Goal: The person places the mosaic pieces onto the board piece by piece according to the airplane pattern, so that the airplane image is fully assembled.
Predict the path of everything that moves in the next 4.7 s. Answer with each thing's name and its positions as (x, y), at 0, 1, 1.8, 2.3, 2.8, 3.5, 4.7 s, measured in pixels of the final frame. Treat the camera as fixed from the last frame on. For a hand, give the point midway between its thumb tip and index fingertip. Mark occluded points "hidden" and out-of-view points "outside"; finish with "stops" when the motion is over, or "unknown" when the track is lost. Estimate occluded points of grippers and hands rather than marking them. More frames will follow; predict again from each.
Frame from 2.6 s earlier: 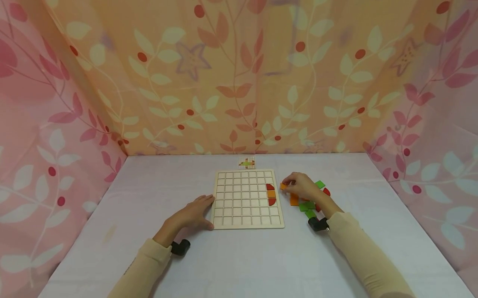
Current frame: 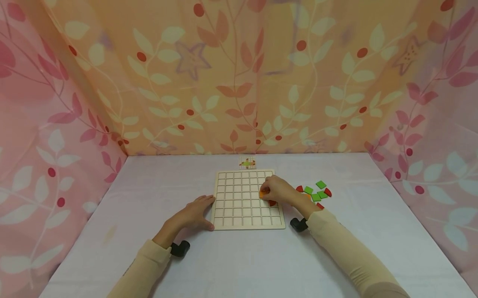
orange square tile: (295, 197) (295, 197) (295, 197) (295, 197) (295, 196) (296, 195) (287, 190)
right hand: (261, 197) (271, 189) (287, 193) (293, 196) (294, 197) (294, 197) (286, 192)

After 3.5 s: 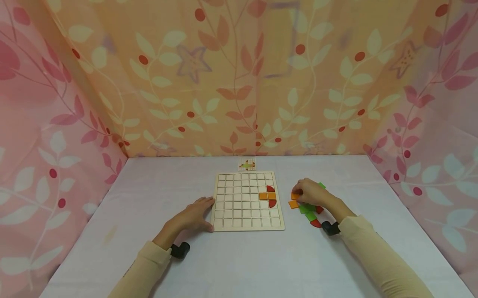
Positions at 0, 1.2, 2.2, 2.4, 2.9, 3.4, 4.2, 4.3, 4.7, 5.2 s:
orange square tile: (296, 196) (286, 192) (275, 195) (272, 196) (266, 200) (264, 203) stops
right hand: (294, 199) (285, 193) (274, 196) (271, 197) (263, 203) (262, 206) (264, 203) (267, 201) (277, 197) (286, 202)

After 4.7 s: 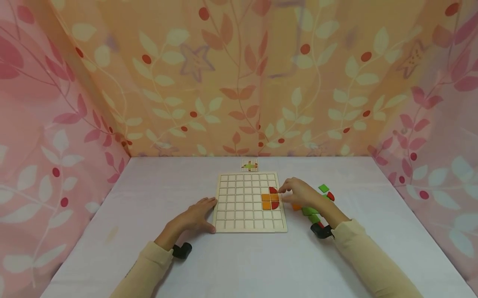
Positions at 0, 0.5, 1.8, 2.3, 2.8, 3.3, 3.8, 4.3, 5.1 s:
right hand: (280, 198) (288, 204) (295, 210) (295, 210) (294, 209) (292, 207) (292, 209) (304, 195) (324, 190)

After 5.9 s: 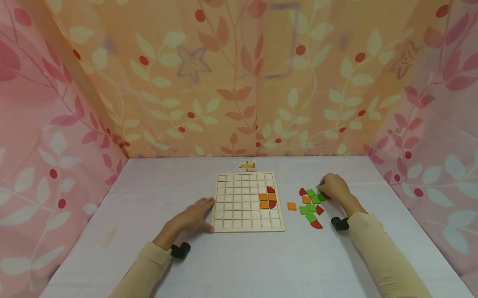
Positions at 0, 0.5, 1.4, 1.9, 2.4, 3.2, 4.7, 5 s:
green square tile: (320, 186) (319, 186) (295, 183) (284, 183) (275, 185) (264, 188) (255, 197) (255, 198)
right hand: (321, 190) (319, 188) (293, 185) (282, 186) (274, 186) (261, 190) (252, 200) (251, 199)

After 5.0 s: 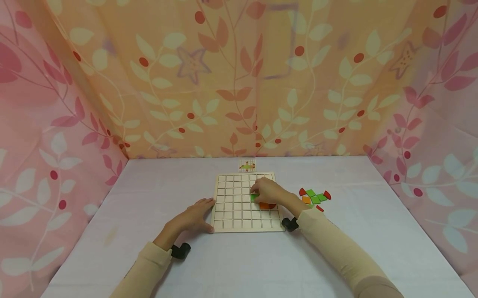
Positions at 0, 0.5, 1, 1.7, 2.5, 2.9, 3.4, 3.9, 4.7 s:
green square tile: (322, 197) (322, 197) (322, 197) (322, 197) (322, 197) (322, 197) (316, 196) (303, 194) (277, 194)
right hand: (251, 199) (265, 192) (280, 190) (306, 194) (321, 201) (320, 200) (315, 197) (300, 196) (274, 195)

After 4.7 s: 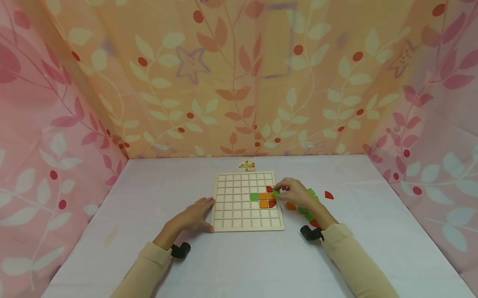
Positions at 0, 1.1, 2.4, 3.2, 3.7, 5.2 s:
green square tile: (276, 193) (255, 203) stops
right hand: (274, 195) (252, 206) (267, 199) (295, 189) (306, 189) (311, 193)

